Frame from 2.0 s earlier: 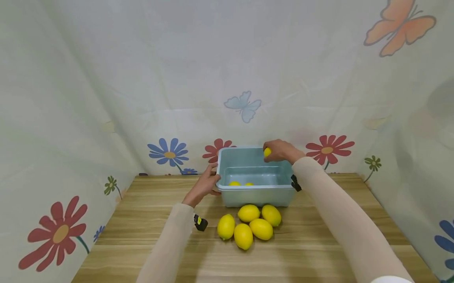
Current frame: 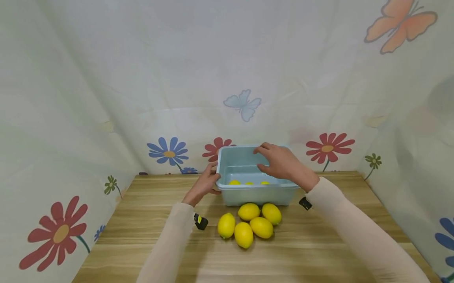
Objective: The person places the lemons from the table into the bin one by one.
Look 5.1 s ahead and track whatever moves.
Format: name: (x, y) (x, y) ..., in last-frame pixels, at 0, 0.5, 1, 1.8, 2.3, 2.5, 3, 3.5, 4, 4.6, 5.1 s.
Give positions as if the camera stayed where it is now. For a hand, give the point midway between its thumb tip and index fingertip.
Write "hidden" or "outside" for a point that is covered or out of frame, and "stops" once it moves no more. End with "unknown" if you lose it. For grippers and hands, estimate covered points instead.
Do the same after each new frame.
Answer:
right hand: (250, 160) (250, 168) (247, 180) (249, 207) (251, 220) (251, 224) (249, 227) (249, 230) stops

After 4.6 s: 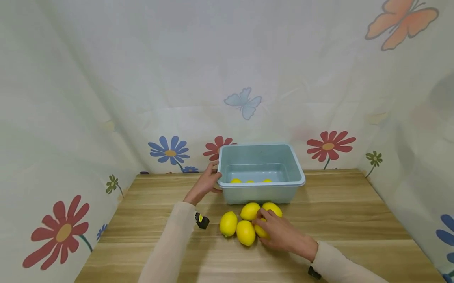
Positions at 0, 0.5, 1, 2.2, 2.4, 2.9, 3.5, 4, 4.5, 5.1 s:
yellow lemon: (263, 228) (263, 230) (267, 234) (268, 233) (268, 232) (270, 226) (272, 211) (274, 196) (275, 178) (273, 163)
right hand: (251, 229) (250, 230) (254, 233) (255, 231) (255, 231) (256, 224) (257, 207) (259, 193) (259, 177) (259, 163)

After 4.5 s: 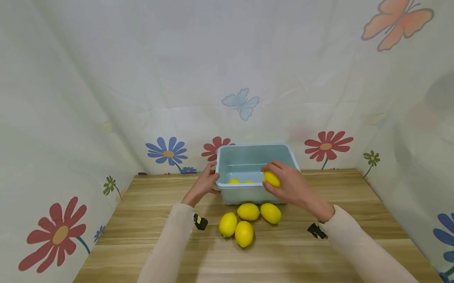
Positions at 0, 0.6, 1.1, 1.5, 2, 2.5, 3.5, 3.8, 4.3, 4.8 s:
yellow lemon: (272, 178) (271, 164) (269, 156) (268, 155) (267, 152) (267, 156) (273, 176) (277, 174) stops
right hand: (257, 177) (257, 164) (256, 156) (255, 156) (255, 154) (256, 160) (259, 161) (259, 160) (260, 167) (256, 175)

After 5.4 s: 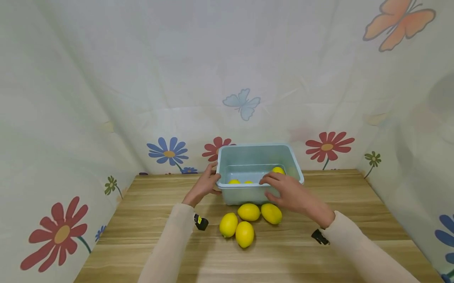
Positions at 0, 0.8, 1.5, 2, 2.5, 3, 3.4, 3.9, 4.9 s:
yellow lemon: (272, 214) (272, 214) (271, 214) (269, 215) (270, 216) (273, 218) (273, 218) (272, 210) (273, 190)
right hand: (257, 189) (258, 209) (259, 213) (258, 213) (259, 215) (262, 218) (261, 217) (257, 209) (258, 188)

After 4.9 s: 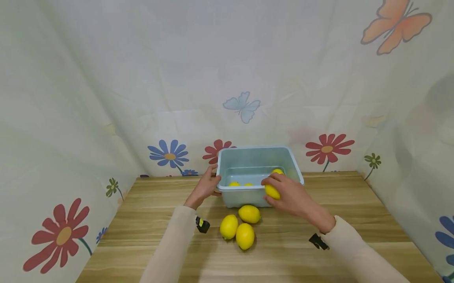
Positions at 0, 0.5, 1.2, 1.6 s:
yellow lemon: (273, 192) (273, 170) (268, 151) (266, 146)
right hand: (258, 190) (258, 171) (254, 155) (253, 150)

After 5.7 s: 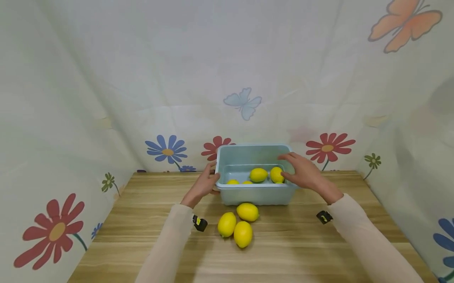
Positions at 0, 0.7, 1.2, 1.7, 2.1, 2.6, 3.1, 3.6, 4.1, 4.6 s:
left hand: (215, 166) (216, 166) (215, 166) (215, 167) (215, 166) (215, 166) (214, 164) (217, 171) (225, 194) (229, 218)
right hand: (274, 166) (292, 163) (293, 166) stops

